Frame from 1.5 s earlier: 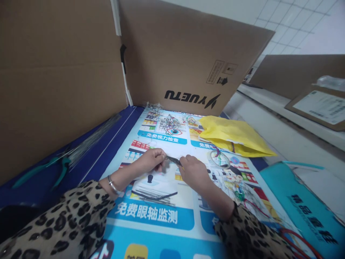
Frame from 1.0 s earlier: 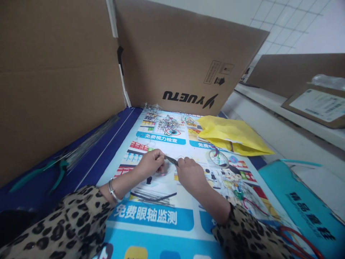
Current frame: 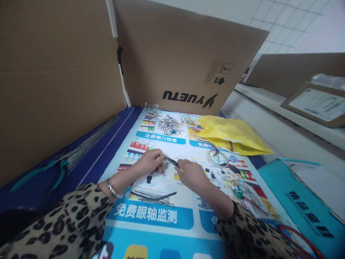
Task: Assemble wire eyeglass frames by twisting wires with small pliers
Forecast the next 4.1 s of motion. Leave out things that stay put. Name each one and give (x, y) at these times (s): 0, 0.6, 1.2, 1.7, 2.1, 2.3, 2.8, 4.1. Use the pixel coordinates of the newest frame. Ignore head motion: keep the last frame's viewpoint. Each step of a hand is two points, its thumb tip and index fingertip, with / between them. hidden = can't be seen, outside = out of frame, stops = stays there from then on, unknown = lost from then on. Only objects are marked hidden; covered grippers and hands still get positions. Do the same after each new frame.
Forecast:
small yellow-handled pliers: (176, 164) (178, 167) (178, 166) (172, 151) (175, 147) stops
left hand: (165, 159)/(162, 162) (166, 160)/(164, 162) (167, 156)/(164, 162) (169, 160)/(165, 166) (170, 161)/(167, 168) (168, 158)/(166, 161) stops
right hand: (177, 168)/(179, 167) (177, 171)/(181, 175) (177, 171)/(180, 174) (166, 156)/(167, 157) (168, 153)/(170, 154) (168, 154)/(170, 155) (168, 156)/(170, 156) (169, 157)/(171, 156)

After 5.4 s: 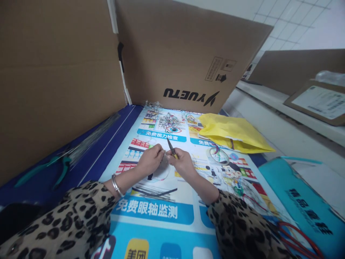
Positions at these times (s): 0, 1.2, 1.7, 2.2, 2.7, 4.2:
small yellow-handled pliers: (172, 150) (173, 152) (176, 151) (176, 151) (175, 152) (152, 195)
right hand: (168, 157)/(168, 156) (168, 160)/(168, 158) (170, 158)/(171, 156) (172, 158)/(171, 156) (172, 158)/(170, 157) (159, 200)/(162, 195)

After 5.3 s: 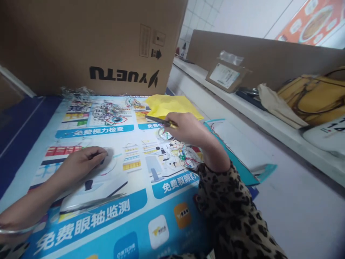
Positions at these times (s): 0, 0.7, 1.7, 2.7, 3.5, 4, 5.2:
small yellow-handled pliers: (164, 123) (178, 154) (183, 138) (173, 138) (156, 145) (123, 138) (136, 140)
thin wire eyeglass frame: (109, 158) (109, 158) (109, 157) (110, 159) (106, 167) (114, 155) (118, 160)
left hand: (107, 155)/(106, 159) (107, 156)/(107, 157) (107, 156)/(107, 157) (104, 156)/(107, 154) (108, 152)/(110, 144) (109, 154)/(114, 158) (116, 160)/(116, 165)
right hand: (168, 127)/(165, 126) (184, 156)/(180, 154) (180, 145)/(179, 145) (168, 140)/(169, 145) (153, 154)/(156, 155) (119, 148)/(118, 148) (136, 149)/(138, 151)

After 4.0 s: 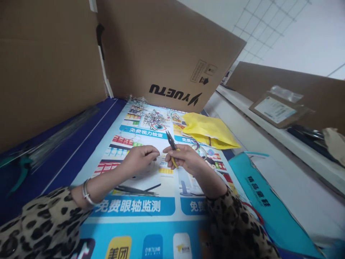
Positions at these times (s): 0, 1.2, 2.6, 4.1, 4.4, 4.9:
small yellow-handled pliers: (172, 145) (180, 150) (175, 151) (168, 154) (171, 151) (166, 160)
thin wire eyeglass frame: (160, 156) (163, 162) (165, 162) (161, 163) (160, 158) (154, 151)
left hand: (158, 155)/(158, 159) (163, 162)/(160, 166) (164, 163)/(162, 166) (160, 164)/(156, 167) (159, 158)/(156, 160) (153, 153)/(151, 155)
right hand: (169, 153)/(166, 152) (178, 157)/(179, 159) (172, 157)/(172, 160) (161, 161)/(161, 162) (166, 157)/(165, 157) (164, 163)/(164, 162)

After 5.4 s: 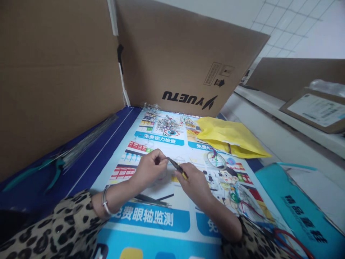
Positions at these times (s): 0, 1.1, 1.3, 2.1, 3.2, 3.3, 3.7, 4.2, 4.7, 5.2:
small yellow-handled pliers: (179, 168) (179, 168) (179, 168) (180, 168) (189, 165) (190, 159) (185, 162) (187, 166) (185, 166) (182, 169)
thin wire eyeglass frame: (167, 159) (166, 158) (167, 158) (167, 159) (167, 163) (170, 163) (173, 169) (171, 167) (169, 164) (168, 163)
left hand: (168, 161)/(163, 164) (169, 160)/(164, 163) (169, 160)/(164, 163) (169, 160)/(164, 163) (164, 159)/(166, 164) (165, 162)/(168, 166) (169, 166)/(171, 171) (165, 169)/(166, 173) (163, 163)/(164, 166) (163, 163)/(165, 166)
right hand: (177, 171)/(178, 172) (178, 171)/(179, 171) (178, 171)/(178, 170) (178, 170)/(179, 170) (186, 170)/(188, 174) (184, 167)/(182, 166) (178, 171)/(176, 171) (180, 169)/(179, 170) (180, 170)/(179, 173) (175, 171)/(174, 173)

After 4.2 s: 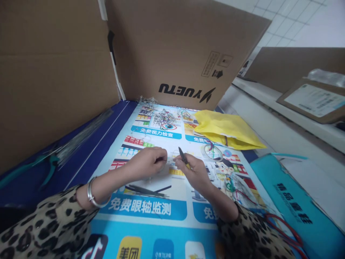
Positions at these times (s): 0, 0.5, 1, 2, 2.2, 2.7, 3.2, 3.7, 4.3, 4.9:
small yellow-handled pliers: (184, 158) (182, 159) (179, 161) (174, 162) (177, 158) (179, 156) (174, 159) (174, 161) (173, 169) (185, 154)
thin wire eyeglass frame: (168, 160) (166, 157) (165, 156) (162, 152) (165, 155) (162, 149) (161, 153) (161, 154) (166, 161) (160, 148)
left hand: (162, 162)/(163, 166) (160, 157)/(161, 159) (160, 156)/(162, 159) (165, 148)/(161, 150) (167, 148)/(164, 153) (162, 144)/(160, 149) (165, 146)/(159, 151) (164, 148)/(159, 152) (163, 160)/(161, 167) (152, 148)/(154, 151)
right hand: (177, 161)/(176, 163) (177, 163)/(176, 166) (172, 164)/(171, 166) (169, 168)/(171, 171) (172, 162)/(173, 165) (176, 159)/(177, 157) (178, 160)/(179, 161) (178, 161)/(179, 163) (174, 173)/(175, 171) (181, 157)/(180, 158)

